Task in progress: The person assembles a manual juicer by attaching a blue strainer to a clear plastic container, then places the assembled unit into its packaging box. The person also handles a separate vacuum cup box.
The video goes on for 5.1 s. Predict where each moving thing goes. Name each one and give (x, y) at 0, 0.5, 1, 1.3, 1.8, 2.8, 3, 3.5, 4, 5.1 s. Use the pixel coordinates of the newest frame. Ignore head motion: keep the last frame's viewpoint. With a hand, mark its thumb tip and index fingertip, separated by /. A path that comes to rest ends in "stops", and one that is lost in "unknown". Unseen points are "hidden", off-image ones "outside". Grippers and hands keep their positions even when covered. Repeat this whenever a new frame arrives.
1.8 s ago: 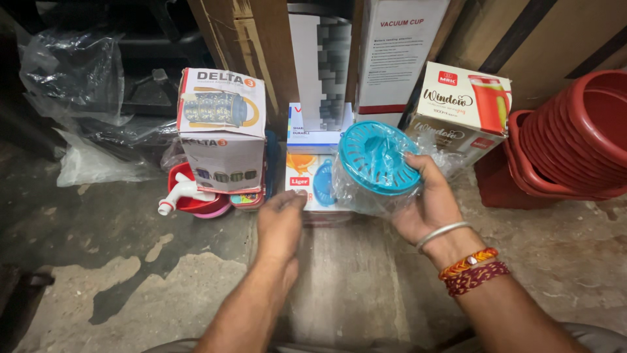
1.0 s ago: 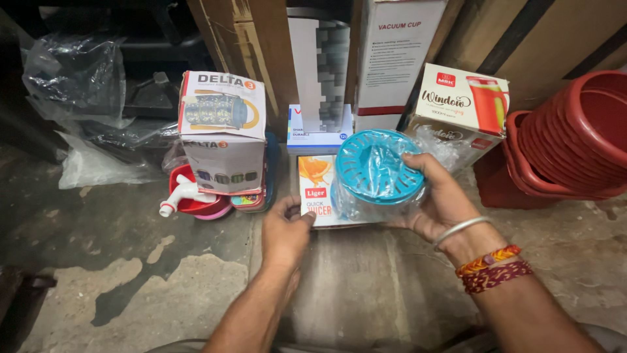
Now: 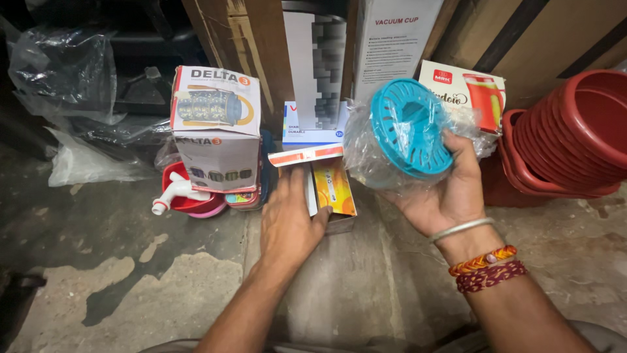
blue juicer in clear plastic wrap: (402, 135) (370, 164) (373, 183) (349, 203) (351, 201) (339, 188) (344, 197) (333, 210) (338, 207) (338, 210)
Liger Quick Juicer box: (321, 194) (306, 187) (300, 182) (294, 175) (300, 176) (322, 204) (318, 204) (316, 205) (323, 204) (334, 210)
left hand: (326, 209)/(299, 165) (314, 207)/(304, 188) (312, 212)/(298, 173) (322, 210)/(311, 180) (297, 195)/(292, 174) (301, 210)/(294, 165) (300, 210)/(290, 164) (302, 210)/(291, 165) (301, 208)/(294, 167) (317, 223)/(298, 183)
right hand: (446, 131)/(398, 116) (413, 151)/(367, 148) (428, 159)/(367, 151) (385, 178)/(345, 183) (384, 174)/(350, 184) (371, 178)/(353, 173) (361, 192)/(358, 171) (350, 204)/(356, 163) (358, 192)/(368, 172) (361, 201)/(368, 187)

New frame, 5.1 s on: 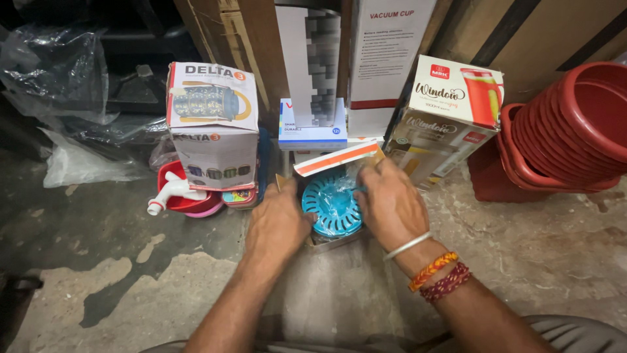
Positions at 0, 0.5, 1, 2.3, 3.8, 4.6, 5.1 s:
left hand: (313, 219)/(293, 179) (311, 218)/(295, 183) (305, 213)/(292, 170) (301, 214)/(291, 166) (317, 201)/(297, 167) (343, 219)/(319, 185) (327, 221)/(301, 164)
right hand: (357, 196)/(364, 182) (339, 232)/(352, 168) (328, 244)/(347, 169) (341, 233)/(342, 167) (319, 202)/(340, 177) (361, 187)/(377, 174) (337, 210)/(366, 161)

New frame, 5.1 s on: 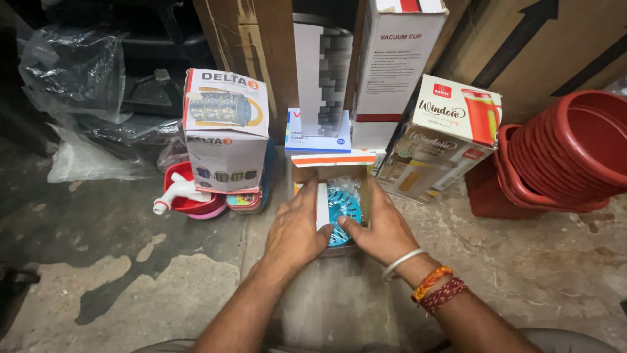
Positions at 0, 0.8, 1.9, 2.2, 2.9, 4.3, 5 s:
Liger Quick Juicer box: (331, 210) (336, 214) (333, 217) (331, 218) (336, 213) (435, 209) (441, 214)
left hand: (330, 230)/(308, 173) (315, 198)/(284, 150) (318, 246)/(320, 220) (323, 244)/(317, 209) (324, 241)/(309, 215) (326, 207)/(312, 183) (311, 191)/(292, 177)
right hand: (341, 219)/(370, 173) (352, 232)/(363, 201) (347, 234)/(367, 211) (347, 236)/(355, 219) (353, 241)/(372, 182) (386, 229)/(388, 218) (374, 190)/(366, 155)

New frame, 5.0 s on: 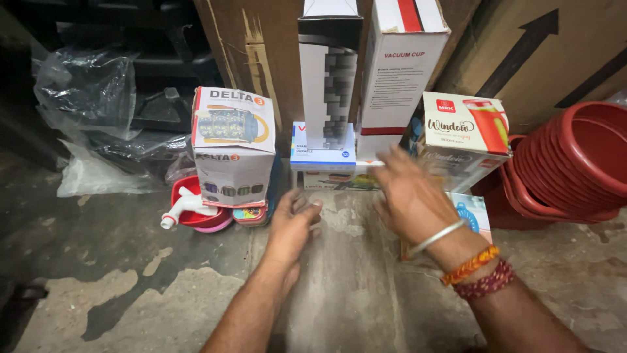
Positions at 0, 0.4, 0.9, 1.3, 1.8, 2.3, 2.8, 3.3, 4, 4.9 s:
white vacuum cup box with red stripe: (397, 83) (384, 76) (389, 90) (399, 123) (354, 182) (337, 178) (329, 175) (371, 190) (345, 209) (336, 225)
left hand: (318, 204)/(299, 190) (314, 202)/(295, 187) (316, 202)/(305, 189) (327, 208)/(309, 181) (353, 228)/(310, 154) (325, 217)/(302, 150) (320, 192)/(297, 155) (351, 250)/(320, 190) (304, 249)/(261, 204) (299, 253)/(278, 231)
right hand: (380, 202)/(372, 169) (374, 92)/(390, 17) (377, 110)/(410, 34) (399, 158)/(424, 60) (365, 213)/(366, 135) (321, 221)/(325, 162) (303, 193)/(327, 140) (394, 187)/(417, 150) (405, 197)/(404, 182) (336, 248)/(329, 215)

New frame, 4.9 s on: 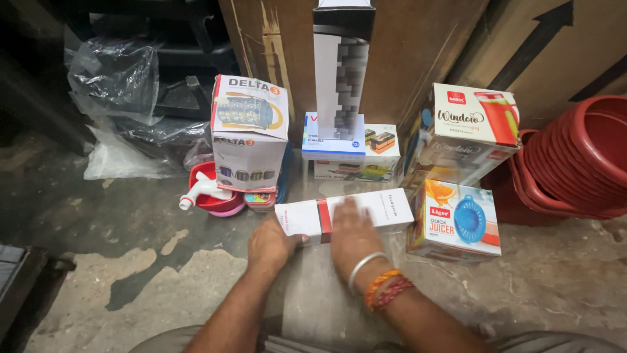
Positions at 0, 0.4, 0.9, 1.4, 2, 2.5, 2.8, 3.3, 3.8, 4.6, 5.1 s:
white vacuum cup box with red stripe: (343, 215) (336, 219) (340, 219) (341, 219) (336, 222) (344, 225) (347, 229) (349, 224) stops
left hand: (306, 239)/(287, 218) (284, 231)/(280, 224) (278, 224)/(280, 226) (281, 224)/(286, 227) stops
right hand: (343, 236)/(337, 204) (360, 242)/(359, 207) (297, 252)/(284, 222) (337, 222)/(340, 190) (353, 239)/(362, 191) (363, 229)/(356, 211) (362, 249)/(360, 218) (358, 237)/(359, 203) (352, 252)/(358, 208) (379, 243)/(385, 204) (306, 249)/(299, 217)

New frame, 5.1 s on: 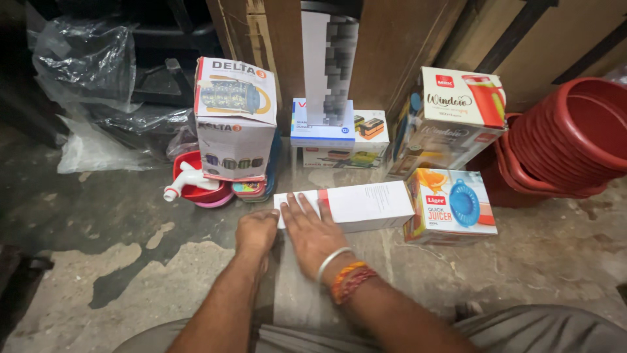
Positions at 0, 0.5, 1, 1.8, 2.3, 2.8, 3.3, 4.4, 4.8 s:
right hand: (301, 232)/(292, 201) (322, 244)/(311, 204) (334, 233)/(328, 199) (361, 219)/(354, 201) (360, 222)/(354, 194) (362, 232)/(387, 181) (303, 245)/(292, 210) (337, 241)/(332, 194) (349, 223)/(354, 187)

